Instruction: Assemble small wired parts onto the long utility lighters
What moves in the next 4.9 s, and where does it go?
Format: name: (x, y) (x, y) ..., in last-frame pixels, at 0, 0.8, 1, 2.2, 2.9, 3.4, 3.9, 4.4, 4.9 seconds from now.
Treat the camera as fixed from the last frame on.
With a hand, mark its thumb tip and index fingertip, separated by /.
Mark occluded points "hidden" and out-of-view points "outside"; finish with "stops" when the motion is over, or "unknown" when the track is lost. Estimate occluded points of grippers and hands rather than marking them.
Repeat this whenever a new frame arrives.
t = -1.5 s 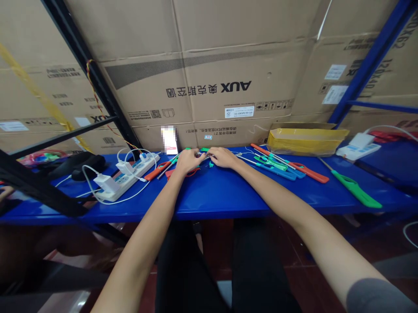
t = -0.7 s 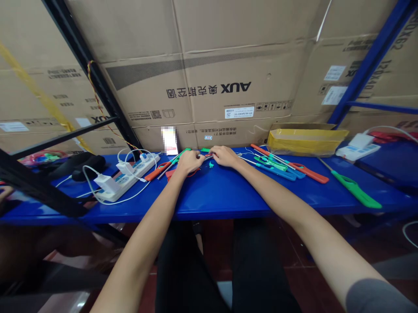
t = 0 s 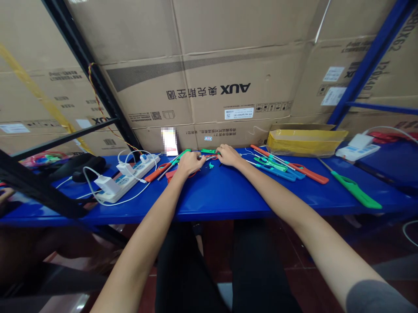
right hand: (219, 154)/(216, 154) (218, 155)/(216, 155) (217, 155)/(215, 155) (218, 154)/(216, 155) (218, 156)/(216, 158) (214, 159)/(214, 158) (215, 150)/(213, 152) stops

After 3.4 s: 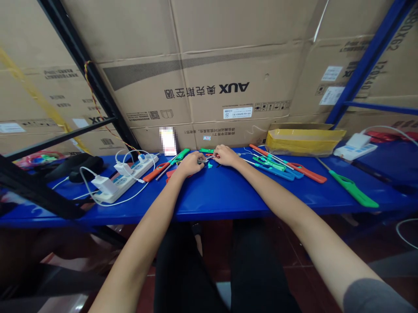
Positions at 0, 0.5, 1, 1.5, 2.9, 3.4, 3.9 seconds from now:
left hand: (202, 164)/(205, 162) (198, 157)/(200, 157) (201, 157)/(203, 158) (197, 152)/(199, 155) (198, 150)/(196, 149) stops
right hand: (213, 158)/(213, 157) (214, 149)/(212, 151) (210, 147)/(209, 149) (213, 146)/(210, 149) (218, 149)/(214, 150) stops

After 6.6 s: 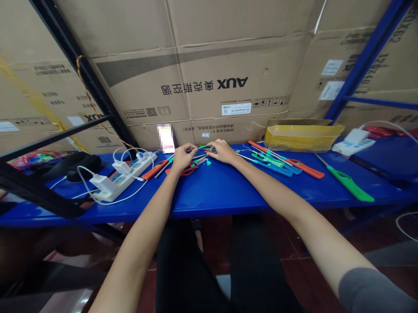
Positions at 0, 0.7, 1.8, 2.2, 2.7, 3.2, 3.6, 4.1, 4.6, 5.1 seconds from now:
right hand: (207, 153)/(205, 147) (210, 149)/(208, 151) (212, 149)/(211, 152) (212, 149)/(211, 153) (212, 150)/(211, 154) (213, 149)/(209, 149) (210, 151)/(206, 150) (209, 151)/(204, 151) stops

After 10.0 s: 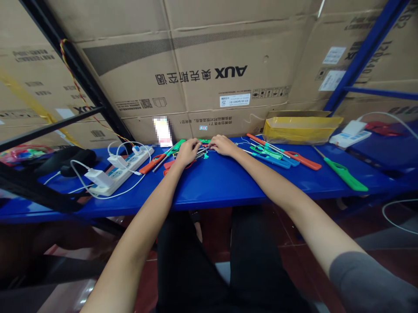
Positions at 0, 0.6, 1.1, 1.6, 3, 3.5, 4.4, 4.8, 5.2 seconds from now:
left hand: (200, 144)/(201, 148) (199, 146)/(201, 147) (198, 146)/(199, 148) (196, 146)/(197, 147) (196, 145)/(199, 147) (192, 145)/(194, 146) stops
right hand: (210, 148)/(207, 149) (212, 147)/(209, 149) (204, 149)/(199, 150) (203, 152)/(199, 156) (204, 146)/(201, 148) (213, 142)/(210, 144) (211, 145)/(206, 146) (213, 142)/(208, 143) (210, 146)/(204, 148)

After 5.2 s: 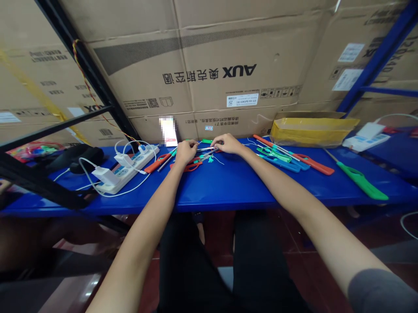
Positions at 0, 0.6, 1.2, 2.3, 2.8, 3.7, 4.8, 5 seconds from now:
left hand: (195, 146)/(200, 145) (197, 144)/(199, 146) (195, 144)/(196, 146) (202, 147)/(202, 148) (202, 147)/(202, 148) stops
right hand: (216, 146)/(210, 148) (218, 156)/(209, 158) (222, 155)/(213, 158) (207, 159)/(208, 157) (209, 136)/(214, 136) (209, 145)/(208, 145) stops

